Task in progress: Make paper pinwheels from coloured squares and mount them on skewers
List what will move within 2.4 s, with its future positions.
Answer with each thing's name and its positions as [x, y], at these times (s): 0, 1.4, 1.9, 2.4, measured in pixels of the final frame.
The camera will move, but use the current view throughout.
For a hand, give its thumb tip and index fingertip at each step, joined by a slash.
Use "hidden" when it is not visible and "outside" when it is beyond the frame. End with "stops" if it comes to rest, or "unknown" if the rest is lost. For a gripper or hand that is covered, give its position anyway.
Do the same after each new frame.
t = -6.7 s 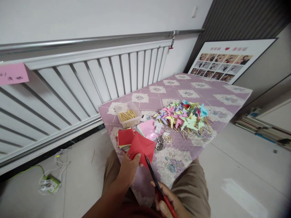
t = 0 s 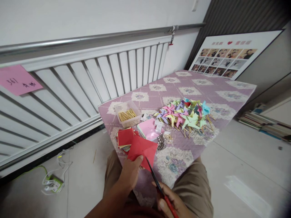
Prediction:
red paper square: [143, 150] [143, 150] [145, 158] [152, 166]
red-handled scissors: [160, 188] [160, 187] [177, 179] [172, 170]
left hand: [144, 155]/[143, 159] [144, 155]/[143, 159] [141, 161]/[144, 155] [149, 166]/[149, 159]
right hand: [158, 199]/[151, 181] [158, 203]/[150, 183] [177, 178]/[168, 167] [159, 167]/[159, 157]

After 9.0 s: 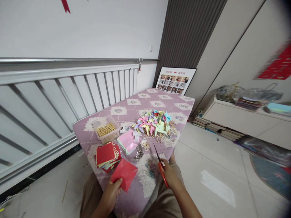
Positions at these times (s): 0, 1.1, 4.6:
red-handled scissors: [161, 165] [150, 161] [150, 161]
right hand: [159, 162]/[158, 159] [133, 183]/[133, 176] [135, 170]/[137, 164]

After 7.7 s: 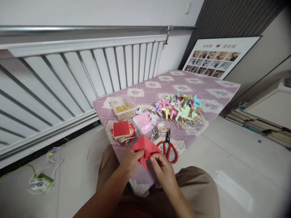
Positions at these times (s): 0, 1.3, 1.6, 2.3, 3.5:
red paper square: [145, 148] [146, 150] [146, 150] [148, 154] [157, 151]
right hand: [151, 157]/[151, 162] [152, 157]/[153, 163] [153, 157]/[154, 163] [159, 152]/[160, 145] [154, 152]/[154, 150]

